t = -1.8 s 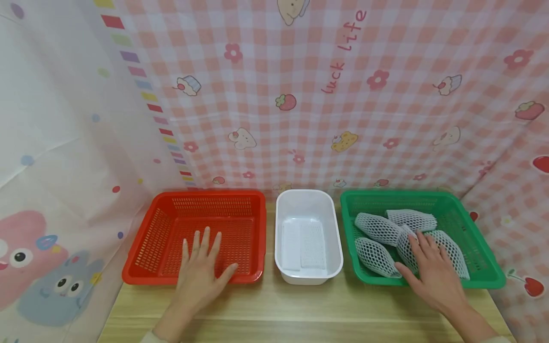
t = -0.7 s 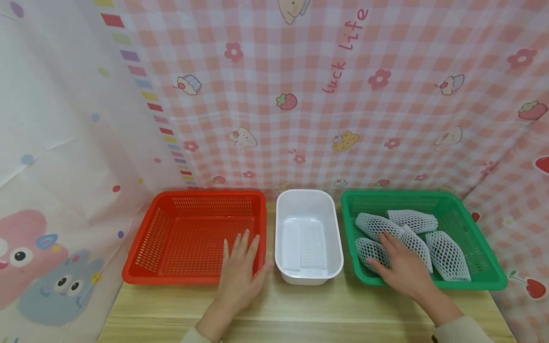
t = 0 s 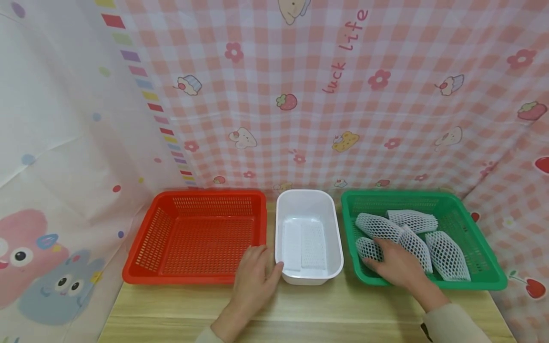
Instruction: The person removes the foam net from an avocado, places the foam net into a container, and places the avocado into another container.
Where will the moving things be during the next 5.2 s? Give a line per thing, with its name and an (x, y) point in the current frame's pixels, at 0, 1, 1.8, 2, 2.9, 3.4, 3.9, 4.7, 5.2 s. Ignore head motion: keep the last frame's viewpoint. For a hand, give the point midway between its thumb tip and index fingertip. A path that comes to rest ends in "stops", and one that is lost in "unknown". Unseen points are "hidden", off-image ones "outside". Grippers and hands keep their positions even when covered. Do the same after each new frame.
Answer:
dark green avocado: (370, 251) (368, 251) (370, 242) (370, 241) (364, 252) (356, 270) (345, 290) (322, 313) (313, 315)
white foam net: (369, 250) (367, 250) (368, 241) (368, 240) (361, 250) (353, 268) (340, 289) (318, 313) (309, 315)
left hand: (277, 253) (279, 256) (279, 256) (279, 256) (276, 257) (265, 269) (264, 274) (276, 290) (281, 300)
right hand: (364, 246) (366, 248) (368, 240) (367, 239) (358, 246) (350, 262) (337, 282) (320, 305) (311, 307)

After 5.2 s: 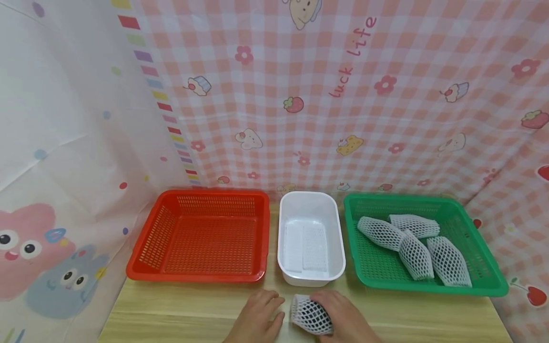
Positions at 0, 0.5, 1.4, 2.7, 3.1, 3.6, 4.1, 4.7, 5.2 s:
dark green avocado: (315, 316) (309, 315) (312, 316) (311, 315) (308, 315) (307, 316) (303, 318) (300, 320) (296, 319)
white foam net: (311, 315) (307, 314) (312, 316) (317, 316) (318, 315) (318, 317) (318, 319) (320, 320) (324, 319)
left hand: (282, 301) (284, 305) (287, 305) (298, 306) (300, 309) (301, 309) (302, 312) stops
right hand: (312, 309) (307, 308) (314, 308) (319, 309) (321, 310) (321, 312) (323, 314) (325, 315) (329, 313)

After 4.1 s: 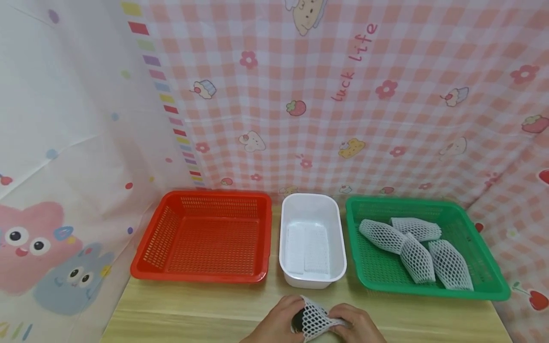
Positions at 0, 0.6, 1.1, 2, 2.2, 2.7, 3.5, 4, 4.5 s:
dark green avocado: (304, 319) (302, 321) (298, 320) (290, 312) (287, 310) (279, 302) (256, 271) (243, 252) (240, 247)
white foam net: (319, 320) (321, 322) (325, 320) (329, 317) (330, 317) (329, 317) (331, 293) (331, 262) (326, 245)
left hand: (303, 313) (305, 315) (305, 315) (289, 308) (287, 306) (278, 298) (256, 269) (246, 251) (244, 245)
right hand: (324, 316) (326, 316) (330, 314) (337, 314) (337, 315) (337, 315) (341, 294) (340, 264) (334, 245)

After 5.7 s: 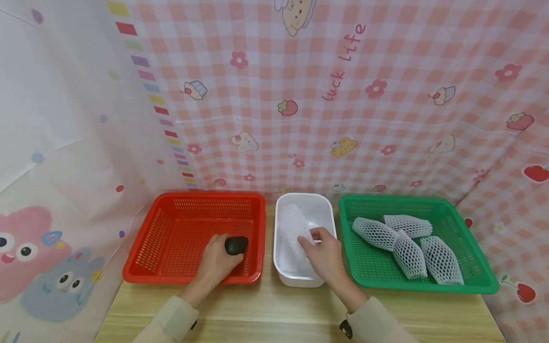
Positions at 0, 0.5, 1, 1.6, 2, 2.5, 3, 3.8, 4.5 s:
white foam net: (296, 232) (297, 244) stops
dark green avocado: (409, 256) (409, 256) (409, 256) (409, 256) (409, 256) (409, 256) (397, 247) (403, 247) (413, 241)
white foam net: (409, 255) (409, 255) (409, 255) (409, 255) (409, 255) (409, 255) (395, 246) (401, 245) (412, 239)
right hand: (301, 234) (299, 236) (320, 231) (366, 227) (382, 229) (389, 236) (396, 243) (400, 244) (410, 239)

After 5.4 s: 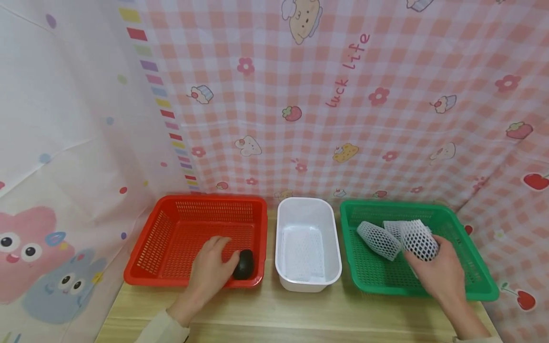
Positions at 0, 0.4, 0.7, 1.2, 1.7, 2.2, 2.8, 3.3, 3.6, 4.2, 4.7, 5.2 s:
dark green avocado: (422, 245) (410, 249) (398, 254) (378, 265) (358, 282) (341, 301) (322, 317) (310, 318) (307, 316) stops
white foam net: (419, 241) (406, 245) (395, 250) (374, 261) (355, 280) (337, 299) (318, 315) (306, 316) (304, 315) (307, 316) stops
left hand: (236, 243) (241, 243) (245, 246) (254, 254) (263, 266) (275, 285) (278, 294) (285, 300) (287, 301) (288, 307) stops
right hand: (413, 240) (400, 243) (388, 247) (370, 258) (352, 274) (335, 291) (317, 306) (306, 308) (304, 307) (306, 307) stops

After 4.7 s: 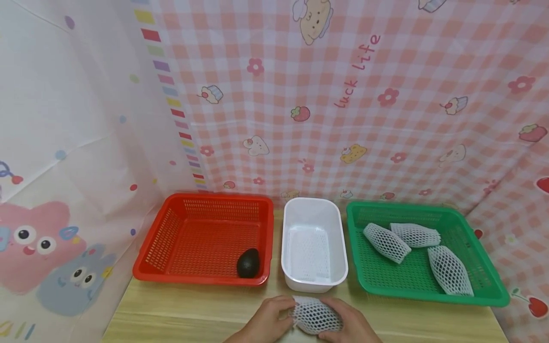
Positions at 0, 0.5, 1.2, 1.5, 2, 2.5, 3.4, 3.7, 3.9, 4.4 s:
dark green avocado: (315, 315) (311, 317) (309, 316) (306, 315) (300, 315) (295, 316) (287, 311) (285, 309) (285, 309) (280, 307)
white foam net: (317, 315) (316, 317) (315, 316) (315, 315) (314, 316) (314, 316) (322, 312) (323, 311) (325, 312) (329, 311)
left hand: (296, 305) (297, 306) (297, 307) (298, 308) (299, 309) (299, 310) (291, 307) (288, 305) (286, 304) (280, 303)
right hand: (314, 309) (314, 309) (315, 309) (316, 308) (317, 310) (317, 310) (325, 306) (326, 306) (327, 307) (335, 305)

